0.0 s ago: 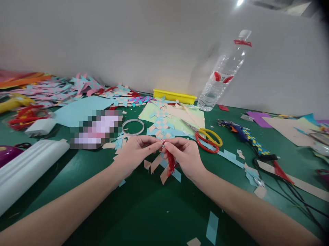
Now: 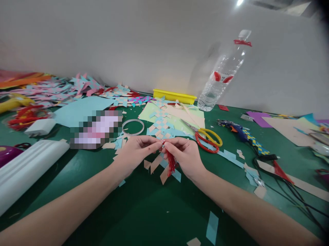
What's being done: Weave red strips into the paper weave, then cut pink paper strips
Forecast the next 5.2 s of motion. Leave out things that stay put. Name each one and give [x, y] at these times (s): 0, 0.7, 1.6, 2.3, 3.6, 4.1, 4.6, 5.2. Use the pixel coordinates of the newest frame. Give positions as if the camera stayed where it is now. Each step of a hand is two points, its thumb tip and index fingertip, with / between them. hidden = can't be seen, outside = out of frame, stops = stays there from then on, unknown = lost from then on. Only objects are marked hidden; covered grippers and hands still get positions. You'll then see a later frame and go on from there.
red thread tassel: [170, 161] [168, 161] [169, 163] [175, 134] [172, 134] [172, 133] [173, 133] [173, 146]
left hand: [163, 143]/[164, 148] [158, 143]/[159, 150] [155, 140]/[156, 143] [153, 137]/[149, 141] unknown
right hand: [166, 144]/[163, 145] [164, 143]/[160, 143] [160, 148]/[165, 149] [178, 134]/[178, 132] [174, 135]/[174, 134] [174, 135]/[173, 134] [174, 134]/[174, 134] [169, 137]/[170, 137]

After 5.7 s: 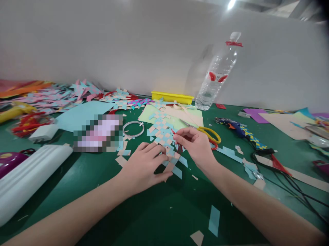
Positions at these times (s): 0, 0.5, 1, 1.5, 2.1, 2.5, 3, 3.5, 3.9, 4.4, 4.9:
red thread tassel: [180, 144] [191, 159] [191, 150] [191, 149] [189, 162] [183, 172] [184, 164] [186, 155] [193, 130] [190, 134] [186, 137]
blue and peach paper weave: [162, 134] [162, 134] [162, 134] [163, 132] [163, 133] [163, 132] [162, 130] [162, 127] stops
left hand: [170, 170]/[168, 161] [159, 178]/[159, 172] [167, 187]/[175, 169] [168, 173]/[170, 174] [167, 160]/[168, 163] [164, 156]/[168, 157] [168, 166]/[172, 154] [169, 147]/[171, 148] [172, 138]/[172, 140] [169, 142]/[171, 144] [170, 143]/[171, 147]
right hand: [175, 138]/[176, 137] [184, 160]/[184, 162] [184, 150]/[182, 150] [186, 150]/[185, 148] [189, 164]/[185, 161] [186, 172]/[182, 170] [185, 165]/[181, 164] [191, 158]/[185, 156] [188, 132]/[182, 134] [181, 141]/[178, 145] [181, 143]/[178, 146]

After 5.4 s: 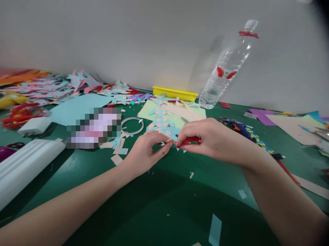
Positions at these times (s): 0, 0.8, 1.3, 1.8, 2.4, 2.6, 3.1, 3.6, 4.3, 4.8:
red thread tassel: [190, 141] [188, 137] [187, 139] [187, 140] [186, 141] [186, 144] [182, 134] [173, 129] [170, 128] [165, 129]
left hand: [171, 144]/[173, 148] [172, 146]/[174, 149] [173, 147]/[173, 150] [172, 145]/[173, 150] [174, 149]/[172, 150] [176, 151]/[171, 153] [172, 146]/[169, 148] [169, 140]/[159, 149] [169, 140]/[157, 147] [169, 139]/[157, 147]
right hand: [184, 147]/[180, 150] [181, 145]/[178, 146] [182, 145]/[178, 147] [181, 146]/[178, 148] [178, 148]/[177, 149] [177, 149]/[174, 152] [191, 122]/[188, 116] [192, 148]/[187, 145] [198, 151]/[196, 153] [173, 147]/[172, 150]

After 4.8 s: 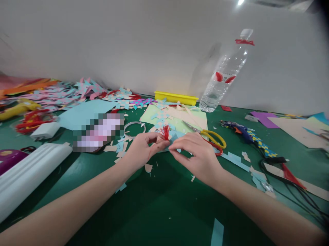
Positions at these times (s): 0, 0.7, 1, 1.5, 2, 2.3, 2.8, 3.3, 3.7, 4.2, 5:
red thread tassel: [166, 133] [168, 133] [170, 134] [172, 135] [173, 137] [174, 137] [175, 137] [178, 139] [178, 140] [179, 139] [184, 142]
left hand: [170, 142]/[158, 150] [171, 144]/[164, 151] [170, 146]/[165, 153] [172, 148]/[167, 154] [171, 148]/[168, 153] [170, 148]/[169, 153] [172, 149]/[170, 151] [170, 150]/[168, 154] stops
right hand: [174, 150]/[173, 153] [174, 146]/[176, 151] [174, 146]/[176, 152] [175, 146]/[177, 151] [175, 148]/[179, 146] [175, 149]/[182, 142] [175, 150]/[174, 149] [176, 151]/[173, 151] stops

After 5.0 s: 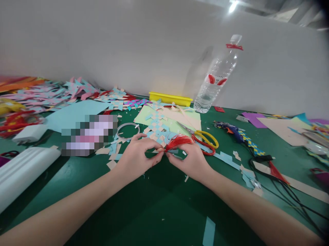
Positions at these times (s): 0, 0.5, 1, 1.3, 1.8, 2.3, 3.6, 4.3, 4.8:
red thread tassel: [177, 143] [177, 144] [177, 145] [178, 145] [179, 145] [178, 148] [181, 167] [167, 178] [163, 205]
blue and peach paper weave: [157, 129] [157, 129] [157, 129] [156, 129] [157, 129] [157, 129] [157, 132] [157, 134] [158, 138]
left hand: [161, 151]/[159, 155] [160, 154]/[160, 158] [160, 154]/[162, 158] [161, 155]/[161, 159] [162, 154]/[162, 154] [162, 156]/[161, 158] [163, 160]/[163, 163] [160, 164]/[163, 166] [152, 191]/[160, 176]
right hand: [169, 154]/[167, 153] [170, 154]/[167, 158] [171, 156]/[166, 159] [171, 156]/[167, 159] [171, 155]/[167, 155] [170, 156]/[167, 156] [168, 165]/[167, 158] [163, 201]/[168, 200] [180, 170]/[175, 179]

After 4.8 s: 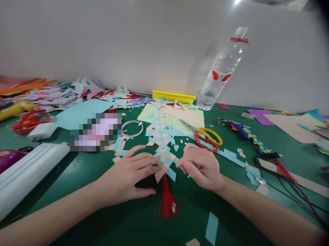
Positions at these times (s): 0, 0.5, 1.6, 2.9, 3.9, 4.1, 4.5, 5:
red thread tassel: [167, 199] [167, 199] [171, 198] [168, 178] [171, 193] [173, 195] [170, 196] [167, 198]
left hand: [156, 185]/[164, 172] [156, 179]/[163, 177] stops
right hand: [183, 165]/[178, 173] [170, 178]/[169, 175] [171, 190]/[170, 190] [168, 187]/[179, 189] [170, 170]/[171, 173] [169, 177]/[165, 179] [168, 183]/[164, 185] [168, 183]/[163, 188]

